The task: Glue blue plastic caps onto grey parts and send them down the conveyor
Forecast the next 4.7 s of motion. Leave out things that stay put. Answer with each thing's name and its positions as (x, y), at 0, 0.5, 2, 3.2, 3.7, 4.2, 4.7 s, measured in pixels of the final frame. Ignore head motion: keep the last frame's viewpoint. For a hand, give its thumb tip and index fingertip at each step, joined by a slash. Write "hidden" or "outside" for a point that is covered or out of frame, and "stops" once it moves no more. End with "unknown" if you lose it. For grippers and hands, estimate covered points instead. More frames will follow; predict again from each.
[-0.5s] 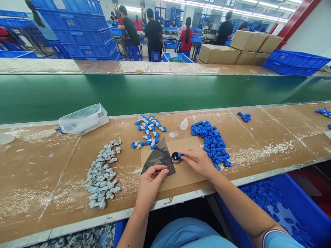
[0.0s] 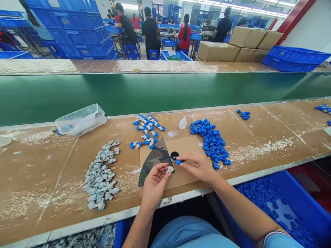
blue plastic cap: (178, 162) (174, 173) hidden hidden hidden hidden hidden
grey plastic part: (170, 169) (171, 176) hidden hidden hidden hidden hidden
blue plastic cap: hidden hidden (198, 156) (181, 154) (178, 155) (180, 159) (174, 173)
grey plastic part: hidden hidden hidden (166, 169) (167, 169) (171, 171) (171, 176)
left hand: (171, 172)/(168, 165) (174, 176)/(170, 169) (124, 154)/(128, 151) (167, 170)/(168, 165) (166, 171)/(167, 165) (171, 174)/(168, 168) (173, 176)/(169, 170)
right hand: (180, 163)/(174, 160) (175, 176)/(171, 174) (195, 156)/(192, 155) (183, 156)/(178, 152) (180, 155)/(173, 153) (181, 161)/(177, 158) (174, 174)/(171, 173)

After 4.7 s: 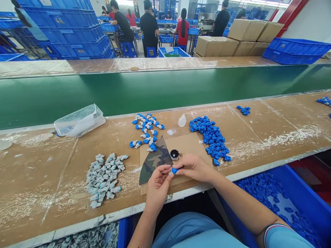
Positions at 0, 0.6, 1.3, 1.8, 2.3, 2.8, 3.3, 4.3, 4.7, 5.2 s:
blue plastic cap: (174, 170) (155, 157) hidden hidden hidden hidden hidden hidden hidden hidden
grey plastic part: (171, 174) (152, 160) hidden hidden hidden hidden hidden hidden hidden hidden
blue plastic cap: hidden hidden hidden (198, 152) (183, 152) (178, 153) (180, 158) (168, 163) (152, 151) (144, 155)
grey plastic part: hidden hidden hidden (141, 159) (167, 167) (167, 169) (168, 167) (164, 167) (149, 153) (144, 152)
left hand: (173, 173)/(169, 168) (156, 160)/(150, 156) (123, 158)/(126, 155) (143, 161)/(141, 157) (169, 170)/(167, 166) (170, 170)/(169, 166) (169, 170)/(167, 164) (165, 166)/(159, 161) (150, 155)/(146, 149) (122, 159)/(124, 157)
right hand: (174, 172)/(171, 170) (203, 149)/(200, 149) (203, 151)/(198, 151) (197, 153)/(191, 151) (184, 154)/(179, 149) (181, 153)/(173, 151) (181, 159)/(174, 156) (183, 162)/(178, 157) (204, 141)/(202, 141) (203, 145)/(198, 144)

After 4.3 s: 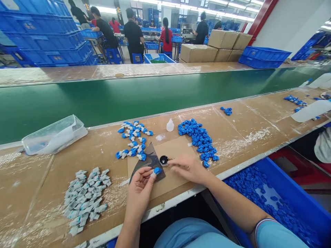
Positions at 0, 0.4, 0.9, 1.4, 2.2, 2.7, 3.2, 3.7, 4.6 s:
blue plastic cap: (157, 170) (141, 159) (133, 165) stops
grey plastic part: (154, 175) (138, 162) (132, 162) stops
blue plastic cap: hidden hidden (193, 147) (188, 154) (181, 160) (170, 157) (167, 159) (166, 169) (161, 174)
grey plastic part: hidden hidden hidden (114, 167) (153, 175) (155, 175) (155, 175) (158, 175) (158, 178)
left hand: (155, 174)/(149, 169) (139, 164)/(134, 158) (109, 172)/(111, 169) (117, 168)/(118, 165) (152, 174)/(152, 173) (156, 175)/(156, 172) (157, 175)/(156, 171) (160, 178)/(158, 172) (160, 178)/(154, 173)
right hand: (174, 167)/(168, 163) (194, 143)/(192, 144) (193, 148)/(188, 147) (189, 157)/(183, 155) (177, 163)/(174, 159) (173, 158)/(166, 156) (170, 159)/(164, 159) (168, 170)/(163, 168) (172, 176)/(167, 171)

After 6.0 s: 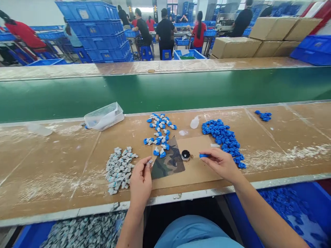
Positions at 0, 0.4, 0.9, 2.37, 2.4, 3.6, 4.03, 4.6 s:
blue plastic cap: (203, 156) (191, 154) (191, 153) (166, 153) (164, 152) hidden hidden hidden
grey plastic part: (151, 162) (176, 169) (178, 168) (163, 155) (162, 153) hidden hidden hidden
pile of assembled blue and grey parts: (160, 132) (160, 132) (160, 132) (160, 132) (160, 132) (167, 114) (168, 93) (196, 99)
blue plastic cap: hidden hidden hidden (226, 157) (226, 158) (182, 184) hidden hidden
left hand: (150, 164)/(152, 158) (179, 170)/(176, 168) (181, 171)/(178, 168) (167, 158)/(162, 152) (166, 158)/(162, 152) (176, 127)/(156, 118) (171, 104)/(155, 98) (156, 107)/(149, 101)
right hand: (203, 157)/(198, 154) (192, 154)/(187, 153) (192, 154)/(187, 152) (223, 158)/(219, 156) (223, 158)/(221, 156) (180, 191)/(178, 179) unknown

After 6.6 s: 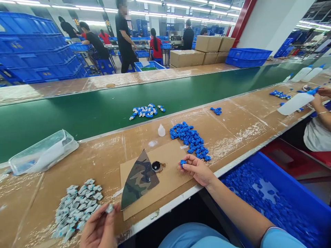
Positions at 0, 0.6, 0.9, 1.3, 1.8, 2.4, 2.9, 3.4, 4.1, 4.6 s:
blue plastic cap: (183, 163) (175, 164) (170, 162) (162, 162) (161, 163) (162, 167) (157, 181) (144, 169) (128, 151) (128, 151)
grey plastic part: hidden (148, 177) (147, 176) (148, 177) (151, 178) (153, 178) (155, 184) (140, 173) (126, 153) (126, 153)
blue plastic cap: hidden hidden hidden hidden hidden hidden hidden hidden (186, 157) (175, 159)
right hand: (183, 166)/(184, 161) (172, 169)/(170, 164) (166, 167)/(164, 161) (163, 163)/(157, 161) (162, 164)/(156, 164) (162, 169)/(157, 167) (157, 182)/(154, 182) (175, 165)/(171, 164) (185, 156)/(182, 157) (173, 164)/(170, 158)

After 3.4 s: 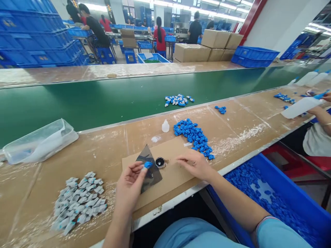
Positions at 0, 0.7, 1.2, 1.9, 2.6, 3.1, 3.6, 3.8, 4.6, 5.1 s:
blue plastic cap: (148, 164) (131, 145) stops
grey plastic part: (144, 167) (130, 147) stops
blue plastic cap: hidden (191, 155) (180, 156) (164, 160) (164, 168) (160, 181) (147, 165) (134, 154) (144, 147) (144, 147)
grey plastic part: hidden hidden (104, 199) (128, 184) (153, 179) (157, 185) (144, 169) (132, 157) (146, 144) (146, 144)
blue plastic cap: hidden hidden hidden hidden hidden hidden hidden (195, 148) (180, 155) (164, 160)
grey plastic part: hidden hidden hidden hidden hidden hidden hidden hidden (104, 182) (151, 176)
left hand: (148, 168)/(142, 164) (111, 188)/(113, 184) (105, 200)/(108, 191) (130, 188)/(130, 183) (155, 183)/(152, 177) (158, 185)/(156, 180) (147, 169)/(142, 166) (135, 157)/(130, 154) (107, 185)/(110, 182) (153, 179)/(150, 176)
right hand: (180, 162)/(176, 161) (191, 154)/(187, 154) (179, 161)/(175, 154) (167, 160)/(161, 160) (166, 168)/(161, 166) (160, 183)/(158, 182) (180, 159)/(175, 158) (195, 149)/(194, 148) (180, 157)/(176, 154) (167, 160)/(159, 159)

